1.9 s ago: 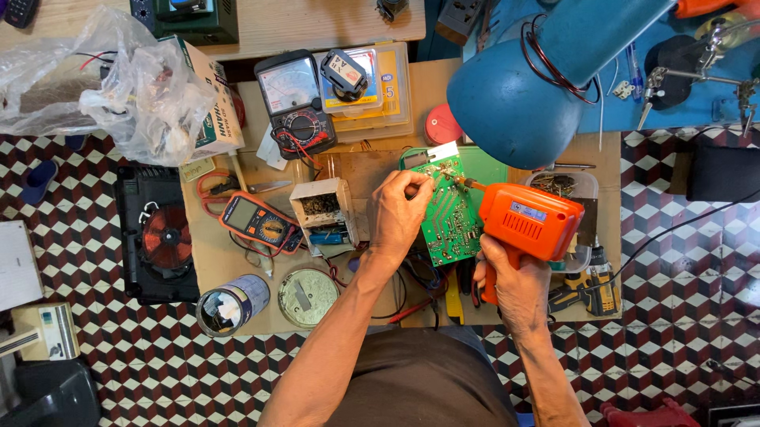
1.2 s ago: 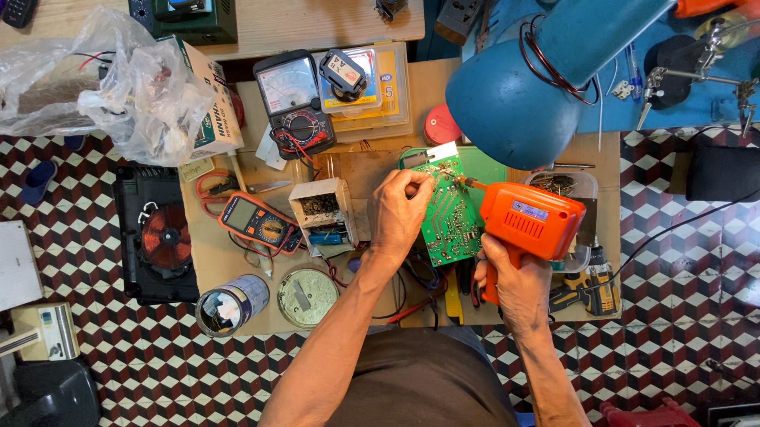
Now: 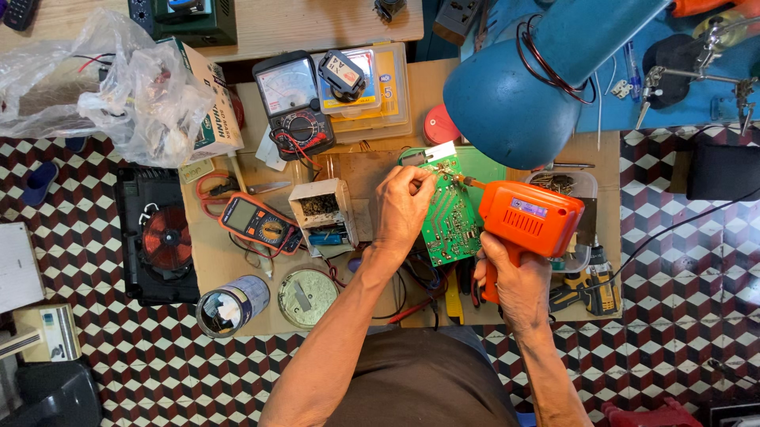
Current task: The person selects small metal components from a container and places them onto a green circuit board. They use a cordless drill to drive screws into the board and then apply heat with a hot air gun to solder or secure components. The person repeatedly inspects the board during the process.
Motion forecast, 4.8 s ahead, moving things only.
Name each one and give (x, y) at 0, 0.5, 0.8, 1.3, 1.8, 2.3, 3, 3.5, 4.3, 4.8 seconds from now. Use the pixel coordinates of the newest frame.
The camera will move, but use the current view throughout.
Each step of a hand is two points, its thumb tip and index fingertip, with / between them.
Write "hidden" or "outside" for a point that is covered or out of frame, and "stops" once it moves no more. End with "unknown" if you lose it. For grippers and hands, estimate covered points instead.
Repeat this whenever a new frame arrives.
orange soldering gun: (525, 221) (525, 219) (526, 219) (526, 219) (525, 219) (528, 225) (644, 333) (575, 239) (570, 219) (570, 219)
left hand: (435, 180)/(428, 180) (435, 178)/(428, 178) (436, 176)/(429, 176) (436, 175)/(429, 176) (437, 174)/(429, 175) (398, 176)/(396, 174) (342, 204)/(306, 181) (396, 283)/(363, 257) (443, 238)/(427, 228) (405, 198)/(392, 184)
right hand: (486, 239)/(484, 240) (486, 237)/(486, 237) (487, 238)/(485, 238) (488, 237)/(485, 239) (487, 238)/(484, 240) (489, 242)/(481, 239) (618, 329)/(593, 323) (583, 239)/(552, 241) (548, 268)/(566, 241) (428, 245)/(480, 192)

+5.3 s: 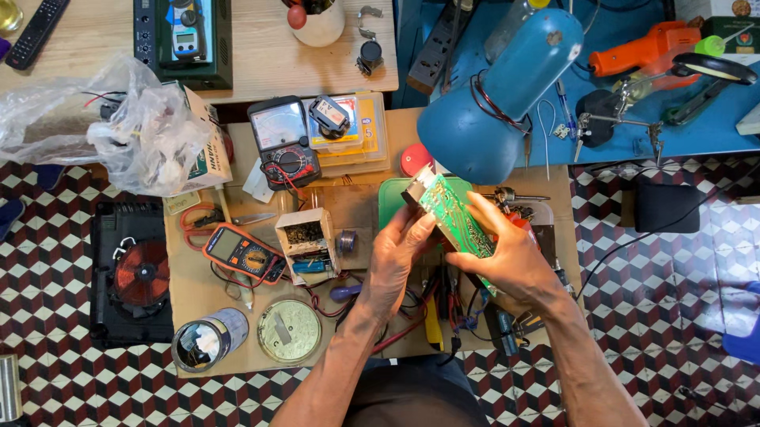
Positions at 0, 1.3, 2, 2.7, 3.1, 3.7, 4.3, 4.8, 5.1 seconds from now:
left hand: (427, 218)/(433, 189) (427, 213)/(431, 191) (432, 193)/(446, 189) (438, 194)/(456, 191) (443, 192)/(453, 186) (445, 193)/(453, 188) (447, 195)/(451, 189) (447, 196)/(443, 188) (442, 200)/(435, 192)
right hand: (453, 262)/(475, 190) (445, 253)/(475, 187) (436, 256)/(471, 198) (438, 255)/(471, 204) (448, 251)/(480, 204) (451, 253)/(482, 207) (453, 258)/(481, 213) (450, 256)/(473, 212) (443, 251)/(465, 212)

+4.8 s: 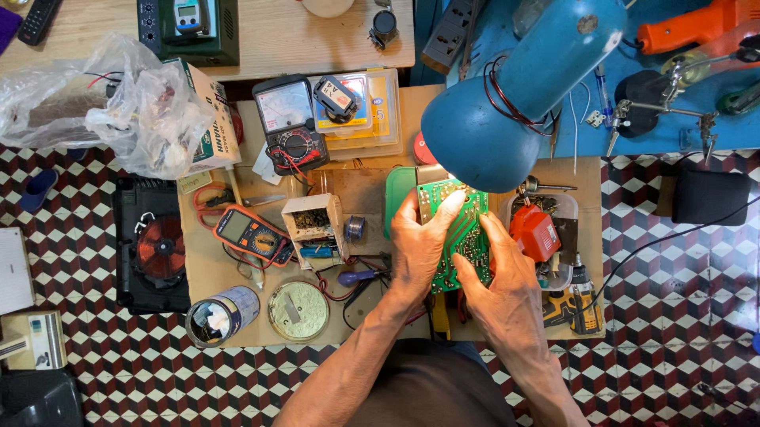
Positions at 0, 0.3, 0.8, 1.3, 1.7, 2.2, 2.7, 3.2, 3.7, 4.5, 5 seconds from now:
green circuit board: (457, 231) (454, 224) (446, 219) (437, 222) (440, 231) (448, 229) (451, 223) (450, 220) (441, 209) stops
left hand: (457, 196)/(453, 185) (450, 201)/(443, 189) (435, 203)/(431, 192) (421, 194)/(423, 184) (422, 191)/(427, 184) (415, 190)/(430, 180) (415, 190)/(433, 180) (411, 200)/(432, 186) (342, 285)/(339, 269) (326, 277)/(325, 270) (365, 317)/(374, 308)
right hand: (456, 262)/(486, 214) (449, 256)/(477, 212) (440, 252)/(465, 210) (440, 256)/(462, 212) (446, 253)/(466, 212) (437, 250)/(469, 207) (430, 254)/(466, 205) (426, 268)/(468, 208) (434, 255)/(451, 199) (434, 322)/(433, 305) (366, 304)/(371, 301)

